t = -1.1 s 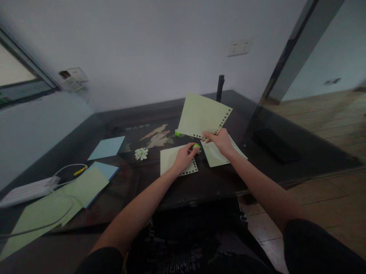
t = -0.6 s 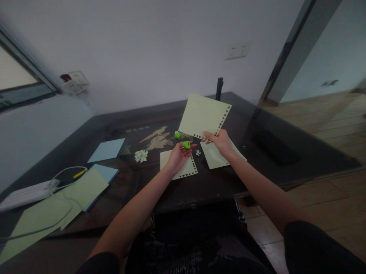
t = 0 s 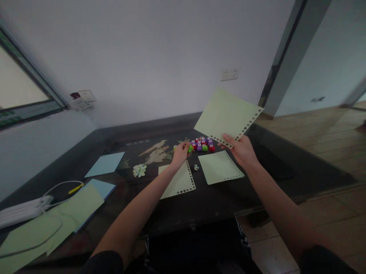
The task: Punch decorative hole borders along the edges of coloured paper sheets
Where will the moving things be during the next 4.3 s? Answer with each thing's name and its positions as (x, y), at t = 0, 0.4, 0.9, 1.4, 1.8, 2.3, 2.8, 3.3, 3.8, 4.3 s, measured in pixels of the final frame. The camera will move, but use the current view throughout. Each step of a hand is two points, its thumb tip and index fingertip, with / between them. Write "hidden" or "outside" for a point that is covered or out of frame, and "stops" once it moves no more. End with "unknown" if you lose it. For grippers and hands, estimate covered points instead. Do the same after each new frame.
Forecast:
light green punched paper sheet: (228, 116) (236, 132) (226, 137) (213, 147) (219, 158) (219, 166) (220, 167) (220, 167) (218, 165) (218, 165)
left hand: (190, 144)/(192, 148) (196, 147)/(196, 148) (194, 146)/(195, 148) (198, 150)/(197, 150) (204, 159)/(200, 154) (206, 170)/(204, 163) (205, 170)/(205, 165) (207, 168)/(206, 168) (185, 155)/(185, 154) (166, 167)/(167, 163)
right hand: (222, 136)/(223, 135) (229, 147)/(229, 148) (224, 151)/(225, 150) (222, 154)/(222, 151) (229, 154)/(230, 149) (230, 161)/(228, 154) (229, 162)/(229, 156) (229, 160)/(229, 157) (228, 155)/(226, 155) (186, 155)/(184, 153)

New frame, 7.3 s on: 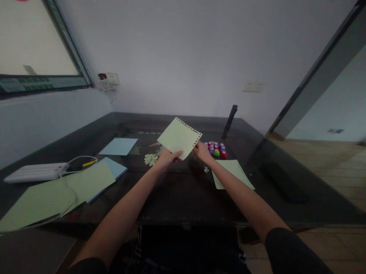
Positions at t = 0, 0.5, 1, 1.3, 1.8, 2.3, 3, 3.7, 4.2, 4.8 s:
light green punched paper sheet: (180, 138) (191, 145) (191, 145) (192, 146) (193, 146) stops
left hand: (184, 153)/(183, 151) (193, 160)/(192, 159) (192, 161)/(190, 161) (193, 163)/(192, 163) (194, 164)/(192, 164) (195, 164)/(193, 163) (195, 165)/(193, 168) (194, 165)/(192, 169) (195, 166)/(192, 170) (195, 166)/(191, 173)
right hand: (192, 149)/(190, 148) (206, 160)/(205, 156) (207, 161)/(206, 158) (205, 162)/(206, 159) (204, 163)/(205, 160) (204, 163)/(205, 160) (204, 164)/(205, 161) stops

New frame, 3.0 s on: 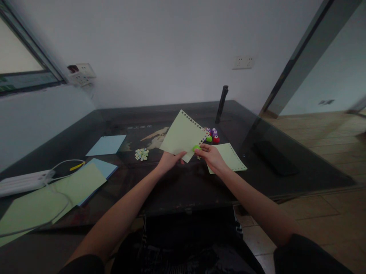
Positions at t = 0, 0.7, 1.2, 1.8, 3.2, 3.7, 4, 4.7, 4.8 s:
left hand: (186, 153)/(185, 156) (186, 153)/(184, 157) (187, 153)/(184, 158) (187, 154)/(184, 161) (182, 149)/(180, 151) (182, 150)/(181, 150) stops
right hand: (194, 150)/(196, 148) (194, 150)/(196, 148) (195, 150)/(197, 148) (195, 151)/(198, 149) (197, 147)/(197, 146) (199, 144)/(198, 148) (198, 147)/(198, 147) stops

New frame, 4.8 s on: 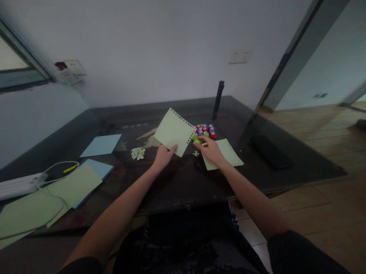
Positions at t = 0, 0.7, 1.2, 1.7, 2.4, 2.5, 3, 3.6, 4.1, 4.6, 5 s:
light green punched paper sheet: (174, 132) (177, 132) (184, 137) (188, 138) (206, 142) (214, 142) (220, 154) stops
green craft punch: (197, 142) (220, 123) (221, 131) stops
left hand: (177, 146)/(177, 145) (176, 144)/(175, 150) (177, 144)/(175, 151) (179, 144)/(175, 152) (191, 144)/(185, 135) (198, 145)/(193, 138) (211, 166)/(210, 161) (212, 171)/(210, 158) stops
right hand: (194, 145)/(195, 141) (218, 124)/(219, 122) (218, 130)/(219, 129) (218, 124)/(217, 126) (216, 132)/(216, 130) (221, 133)/(222, 132) (224, 145)/(224, 142) (226, 144)/(226, 140) (226, 142)/(224, 138) stops

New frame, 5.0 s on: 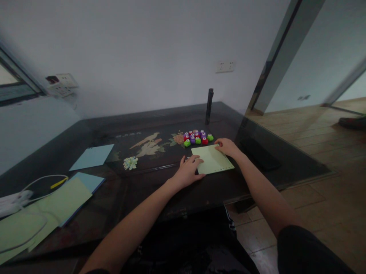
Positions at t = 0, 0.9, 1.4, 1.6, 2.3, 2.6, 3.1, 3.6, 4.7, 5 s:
left hand: (203, 176)/(204, 163) (180, 176)/(176, 180) (182, 178)/(178, 183) (181, 178)/(177, 184) (180, 179)/(175, 185) (180, 180)/(176, 185) (180, 180)/(176, 184) (181, 180)/(178, 184) (203, 177)/(208, 170) (206, 179)/(212, 171)
right hand: (216, 147)/(215, 145) (182, 179)/(188, 181) (181, 187)/(187, 187) (181, 187)/(187, 187) (180, 187)/(185, 186) (179, 189)/(185, 184) (180, 188)/(185, 183) (180, 187)/(185, 181) (217, 139)/(218, 141) (212, 143)/(213, 144)

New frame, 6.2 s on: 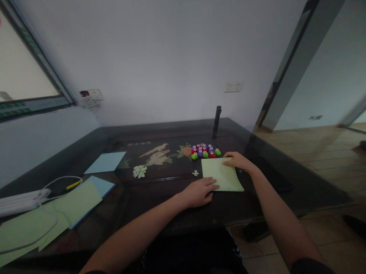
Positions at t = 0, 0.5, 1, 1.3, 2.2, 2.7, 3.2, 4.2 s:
light green punched paper sheet: (221, 174) (215, 168) (179, 151) (178, 154) (180, 154) (179, 155) (177, 155) (174, 176)
stack of light green punched sheets: (221, 176) (216, 169) (181, 152) (179, 155) (181, 155) (180, 155) (178, 155) (175, 177)
left hand: (213, 196)/(220, 189) (197, 166)/(196, 154) (171, 153)/(170, 149) (170, 158)/(167, 152) (168, 155)/(166, 141) (168, 156)/(164, 141) (165, 155)/(159, 139) unknown
right hand: (223, 163)/(223, 161) (222, 158)/(223, 154) (189, 146)/(192, 142) (188, 154)/(189, 149) (192, 154)/(193, 140) (193, 153)/(193, 140) (191, 154)/(190, 151) (191, 165)/(184, 164)

